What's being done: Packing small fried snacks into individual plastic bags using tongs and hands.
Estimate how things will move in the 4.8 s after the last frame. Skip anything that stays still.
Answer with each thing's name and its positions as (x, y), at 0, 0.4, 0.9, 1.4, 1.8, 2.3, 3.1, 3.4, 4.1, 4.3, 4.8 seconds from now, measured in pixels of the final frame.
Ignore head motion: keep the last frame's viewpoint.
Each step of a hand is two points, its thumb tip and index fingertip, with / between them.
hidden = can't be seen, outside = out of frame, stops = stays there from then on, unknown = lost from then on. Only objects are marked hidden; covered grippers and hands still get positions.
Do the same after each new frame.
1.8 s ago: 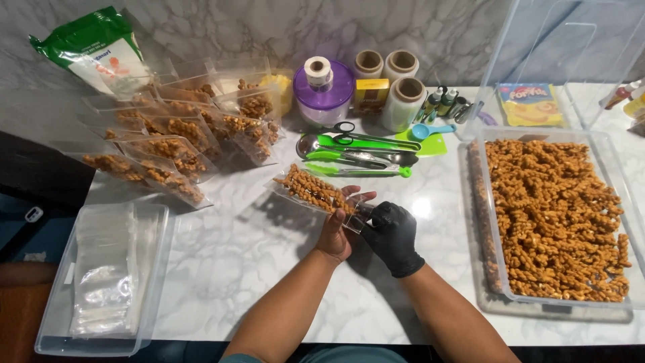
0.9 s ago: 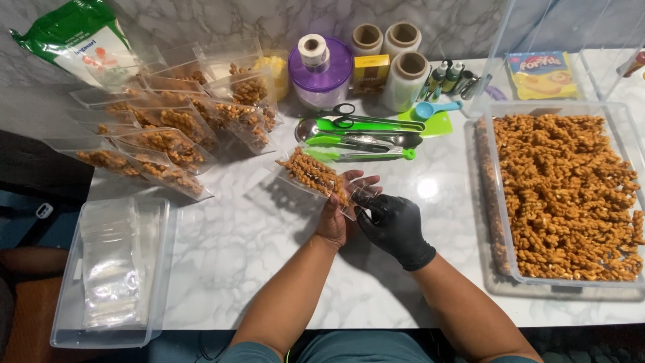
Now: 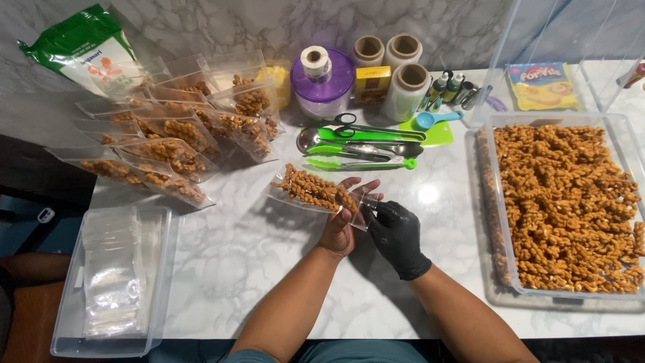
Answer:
twisted fried snack stick: hidden hidden hidden hidden hidden hidden hidden hidden (407, 220) (346, 215) (337, 198)
left hand: (346, 212)/(356, 180) (347, 214)/(356, 180) (348, 215)/(357, 181) (334, 210)/(353, 180) (339, 209)/(360, 183) (337, 208)/(359, 183) (322, 208)/(349, 185) (322, 209)/(348, 185) (317, 208)/(344, 183) (315, 207)/(342, 183) (328, 210)/(348, 184)
right hand: (367, 210)/(370, 210) (367, 229)/(359, 224) (361, 228)/(349, 201) (366, 235)/(348, 219) (368, 240)/(348, 217) (371, 239)/(349, 215) (550, 232)/(563, 227) (538, 217)/(547, 216) (415, 224)/(417, 210) (362, 223)/(357, 214) (349, 210)/(354, 210)

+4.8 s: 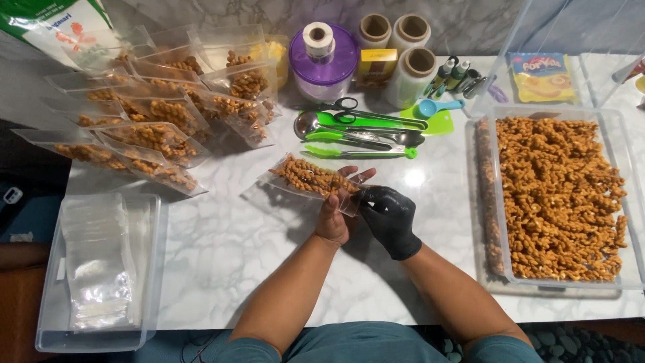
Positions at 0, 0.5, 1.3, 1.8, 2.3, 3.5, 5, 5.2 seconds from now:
twisted fried snack stick: (343, 184) (330, 179) hidden hidden hidden hidden hidden hidden
twisted fried snack stick: hidden hidden hidden hidden hidden (525, 209) (354, 196) (354, 198)
left hand: (333, 196)/(352, 169) (339, 198)/(357, 170) (329, 195)/(356, 169) (326, 191)/(357, 168) (320, 194)/(353, 173) (329, 194)/(350, 173) (343, 202)/(358, 169) (348, 208)/(358, 170)
right hand: (355, 196)/(360, 197) (362, 216)/(352, 211) (362, 221)/(341, 204) (365, 227)/(354, 216) (563, 228)/(564, 207) (531, 204)/(546, 200) (372, 212)/(372, 207) (370, 214)/(371, 210)

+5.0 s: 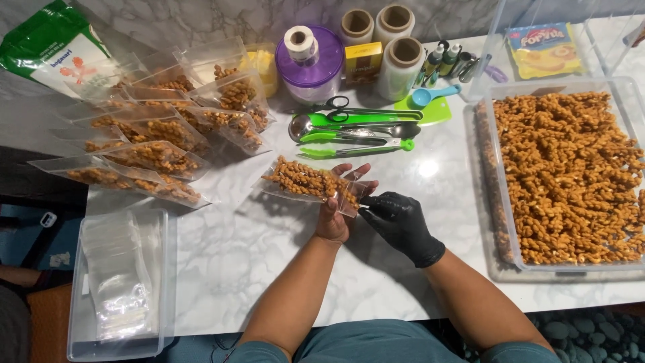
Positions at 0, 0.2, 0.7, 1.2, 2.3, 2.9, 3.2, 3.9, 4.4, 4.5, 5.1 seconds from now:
clear plastic snack bag: (311, 184) (310, 185) (312, 186) (318, 186) (319, 187) (325, 183) (316, 189) (328, 202) (372, 216) (376, 217) (355, 224)
left hand: (331, 201)/(347, 167) (337, 206)/(347, 168) (343, 210)/(349, 168) (330, 207)/(354, 172) (345, 213)/(355, 171) (344, 213)/(361, 175) (326, 211)/(354, 174) (321, 215)/(363, 180) outside/(423, 290) (386, 321)/(377, 265) (348, 214)/(349, 210)
right hand: (364, 209)/(363, 203) (363, 210)/(363, 206) (360, 211)/(366, 203) (356, 208)/(357, 205) (357, 215)/(364, 222) (356, 213)/(359, 212) (366, 224)/(353, 211) (362, 230)/(354, 225) (385, 214)/(386, 212) (391, 219)/(399, 220) (370, 227)/(374, 223)

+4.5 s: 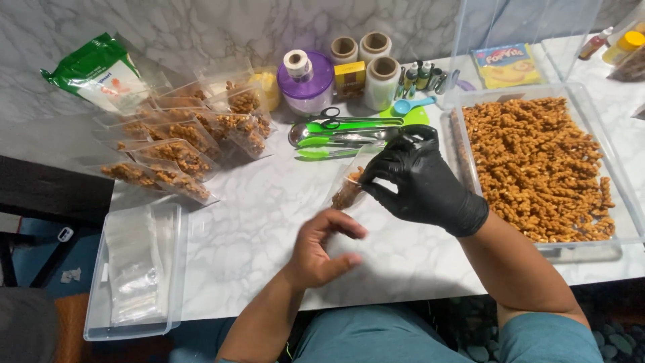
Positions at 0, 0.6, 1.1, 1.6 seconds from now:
clear plastic snack bag: (352, 182) (338, 195) (330, 199) (342, 218)
left hand: (362, 266)/(356, 226) (332, 187)/(334, 186) (308, 180)/(314, 181) (329, 193)/(321, 185)
right hand: (364, 183)/(370, 183) (349, 196)/(353, 192) (346, 191)/(348, 176) (352, 195)/(360, 194)

